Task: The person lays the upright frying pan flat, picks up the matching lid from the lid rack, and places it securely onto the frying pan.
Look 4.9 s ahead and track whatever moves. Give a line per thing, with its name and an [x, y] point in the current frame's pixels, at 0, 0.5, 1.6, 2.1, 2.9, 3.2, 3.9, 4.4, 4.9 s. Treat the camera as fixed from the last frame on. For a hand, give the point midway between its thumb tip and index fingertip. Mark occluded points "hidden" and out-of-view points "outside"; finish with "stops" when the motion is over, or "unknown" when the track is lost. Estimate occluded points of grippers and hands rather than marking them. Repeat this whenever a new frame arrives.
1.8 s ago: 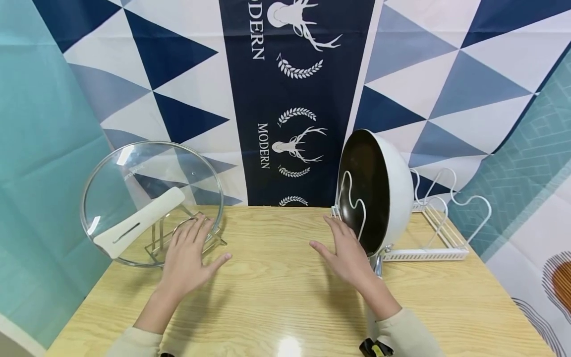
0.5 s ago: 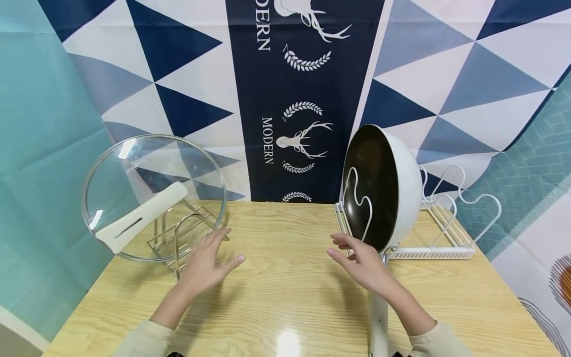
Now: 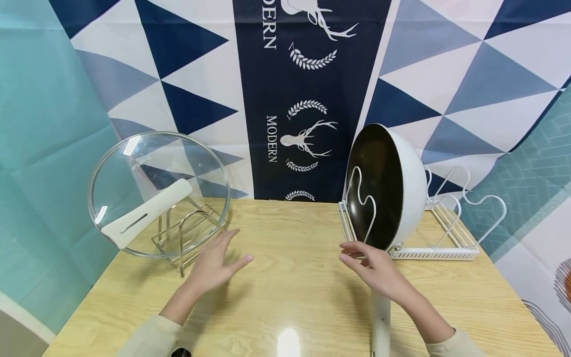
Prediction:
left hand: [253, 243] [262, 245] [281, 250] [285, 252] [295, 253] [298, 254] [303, 257] [309, 259] [315, 263]
right hand: [349, 252] [360, 260] [396, 265] [402, 265] [398, 270] [395, 269] [391, 269] stops

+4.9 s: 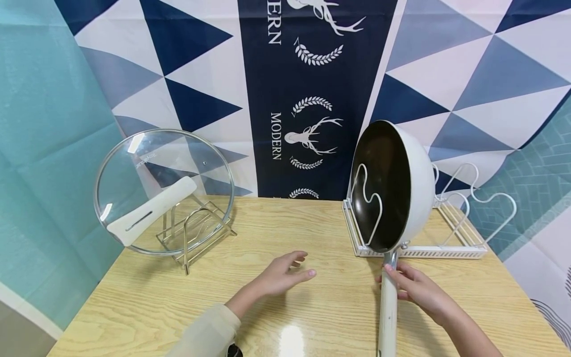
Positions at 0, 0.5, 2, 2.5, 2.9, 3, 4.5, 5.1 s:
left hand: [320, 261] [326, 266] [342, 273] [349, 279] [353, 282] [356, 283] [376, 292] [392, 302]

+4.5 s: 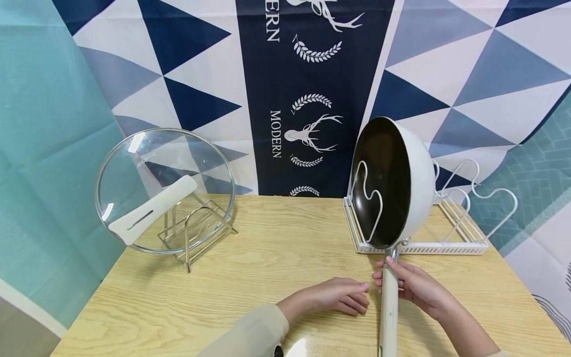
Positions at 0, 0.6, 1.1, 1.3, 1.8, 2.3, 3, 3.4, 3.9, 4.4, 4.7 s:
left hand: [376, 289] [392, 298] [402, 301] [411, 306] [416, 313] [413, 318] [414, 322] [416, 321] [416, 320] [417, 326] [415, 329]

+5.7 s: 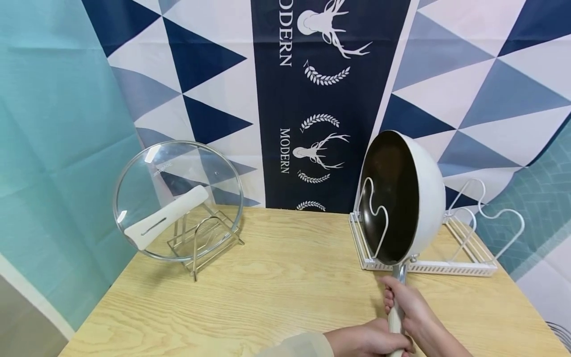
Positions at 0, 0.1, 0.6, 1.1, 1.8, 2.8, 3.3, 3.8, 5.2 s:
white frying pan with dark interior: [401, 199] [404, 197] [407, 194] [408, 189] [424, 178] [453, 160] [451, 154] [440, 145] [400, 138]
left hand: [419, 350] [419, 350] [419, 347] [424, 347] [422, 344] [422, 336] [424, 327] [414, 316] [394, 305]
right hand: [393, 284] [393, 283] [394, 280] [397, 278] [401, 272] [407, 266] [405, 264] [396, 259] [371, 254]

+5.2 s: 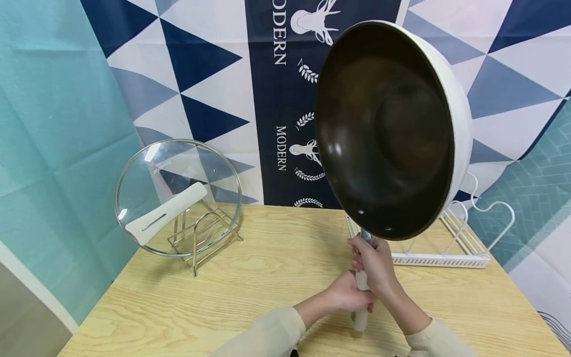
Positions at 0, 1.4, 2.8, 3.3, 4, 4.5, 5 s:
white frying pan with dark interior: [392, 134] [363, 141] [352, 144] [344, 142] [339, 146] [335, 152] [326, 156]
left hand: [387, 296] [365, 297] [358, 300] [356, 298] [353, 300] [351, 303] [350, 310]
right hand: [364, 247] [345, 250] [333, 254] [328, 255] [325, 259] [324, 261] [322, 265]

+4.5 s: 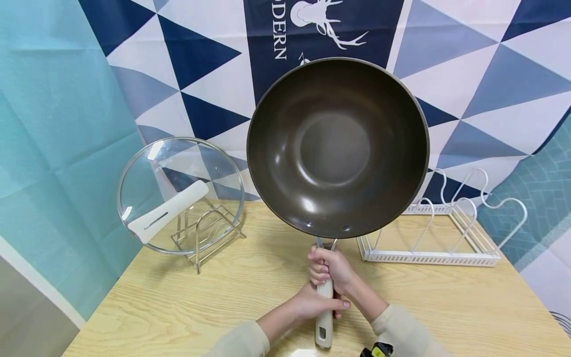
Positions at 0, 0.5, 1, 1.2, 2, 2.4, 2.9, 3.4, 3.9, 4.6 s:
white frying pan with dark interior: [337, 149] [328, 154] [326, 155] [328, 156] [325, 157] [318, 158] [316, 163] [308, 166] [305, 174] [309, 178]
left hand: [354, 303] [353, 310] [347, 312] [346, 310] [339, 301] [339, 304] [338, 310] [339, 314] [341, 322] [340, 325]
right hand: [326, 260] [323, 265] [320, 264] [321, 264] [319, 261] [315, 263] [313, 264] [312, 269] [314, 274] [314, 277]

